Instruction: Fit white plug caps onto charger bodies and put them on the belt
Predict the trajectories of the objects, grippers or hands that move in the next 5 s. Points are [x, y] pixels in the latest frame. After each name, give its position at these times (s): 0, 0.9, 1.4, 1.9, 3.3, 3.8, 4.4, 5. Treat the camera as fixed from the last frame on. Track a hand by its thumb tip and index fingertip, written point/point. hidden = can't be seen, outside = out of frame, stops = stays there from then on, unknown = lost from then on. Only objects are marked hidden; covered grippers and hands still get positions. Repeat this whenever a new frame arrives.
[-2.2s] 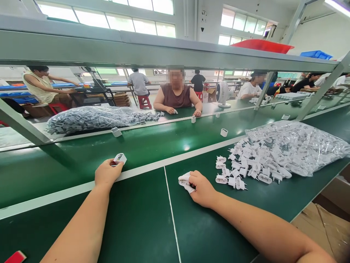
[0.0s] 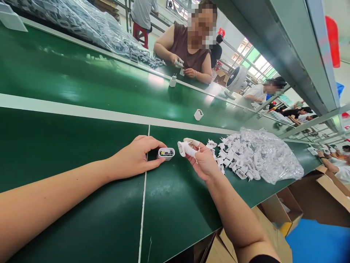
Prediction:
white charger body: [166, 153] [168, 159] [163, 158] [157, 162] [161, 160] [168, 162] [175, 161] [139, 99]
white two-pin plug cap: [182, 149] [177, 151] [165, 152] [146, 159] [162, 155] [172, 158] [181, 156] [138, 91]
white charger body: [199, 115] [199, 115] [199, 115] [199, 115] [199, 115] [199, 115] [199, 115] [154, 106]
left hand: [164, 160]/[166, 153] [168, 165]/[170, 159] [169, 167]/[169, 161] [168, 167]/[168, 162] [168, 169]/[167, 165] [170, 169]/[168, 166] [174, 162]/[171, 161] [128, 84]/[113, 82]
right hand: [184, 149]/[185, 141] [175, 156]/[173, 148] [175, 153]/[174, 144] [174, 156]/[169, 148] [177, 164]/[166, 163] [175, 166]/[170, 164] [176, 157]/[178, 142] [207, 152]/[202, 145]

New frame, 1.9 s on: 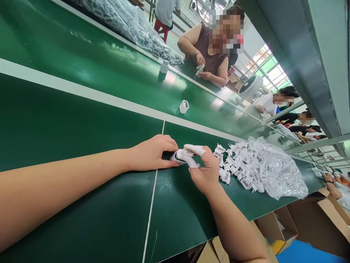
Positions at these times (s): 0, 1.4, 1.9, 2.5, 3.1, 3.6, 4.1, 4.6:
white charger body: [178, 159] [181, 156] [188, 160] [195, 160] [165, 94] stops
white two-pin plug cap: [182, 155] [191, 152] [195, 157] [204, 157] [166, 86] stops
white charger body: [184, 107] [184, 107] [184, 107] [184, 107] [156, 94] [128, 82] [187, 163] [185, 162]
white two-pin plug cap: hidden hidden hidden hidden hidden [215, 144] [198, 155] [190, 154]
left hand: [180, 164]/[179, 159] [179, 166]/[178, 162] [182, 166]/[178, 163] [187, 160]/[183, 159] [153, 77]/[139, 72] [160, 111]/[148, 102] [179, 169]/[181, 157] [179, 168]/[180, 159]
right hand: [188, 155]/[185, 146] [188, 162]/[178, 160] [186, 164]/[182, 161] [189, 155]/[193, 141] [214, 155]/[211, 148] [216, 140]/[212, 138] [206, 147]/[202, 148] [194, 157]/[199, 141]

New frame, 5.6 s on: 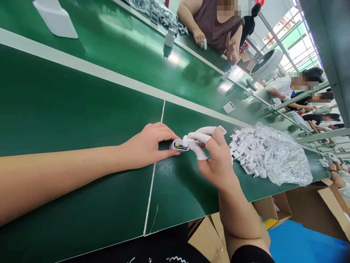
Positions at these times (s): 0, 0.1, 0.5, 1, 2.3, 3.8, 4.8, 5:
white charger body: [179, 146] [174, 145] [168, 145] [171, 147] [131, 46] hidden hidden hidden
white two-pin plug cap: [188, 141] [180, 142] [179, 141] [179, 143] [126, 30] hidden hidden hidden
white charger body: [229, 107] [229, 107] [229, 107] [229, 107] [199, 91] [176, 142] [175, 147] [174, 147]
white two-pin plug cap: hidden hidden hidden hidden [211, 127] [181, 141] [180, 145] [180, 145]
left hand: [182, 152]/[181, 145] [182, 152]/[181, 145] [181, 152]/[180, 146] [182, 151]/[181, 145] [204, 97]/[195, 86] [184, 152]/[182, 149] stops
right hand: [195, 144]/[187, 136] [188, 145]/[181, 138] [186, 143]/[181, 137] [187, 145]/[180, 142] [210, 134]/[215, 123] [188, 145]/[179, 138] [189, 145]/[179, 140] [189, 146]/[178, 142]

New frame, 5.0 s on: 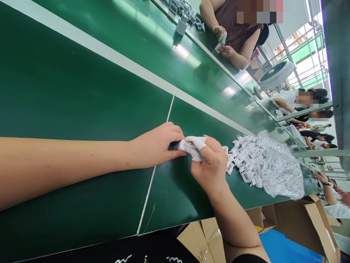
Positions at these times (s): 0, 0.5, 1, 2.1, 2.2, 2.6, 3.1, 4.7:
white charger body: [179, 147] [185, 135] [185, 136] [168, 64] [164, 62] [151, 51] stops
white two-pin plug cap: [184, 145] [188, 132] [183, 139] [169, 55] [164, 51] [152, 41] stops
white two-pin plug cap: hidden hidden hidden hidden hidden hidden [221, 153] [191, 145]
left hand: [189, 152]/[184, 150] [191, 144]/[190, 138] [187, 140]/[195, 129] [178, 72]/[168, 64] [176, 75]/[160, 61] [182, 133]/[168, 137] [184, 144]/[171, 148] [190, 147]/[189, 142]
right hand: [195, 147]/[185, 142] [190, 143]/[201, 119] [194, 141]/[194, 131] [179, 142]/[178, 127] [178, 143]/[177, 128] [211, 132]/[207, 129] [225, 156]/[219, 150] [186, 151]/[188, 139]

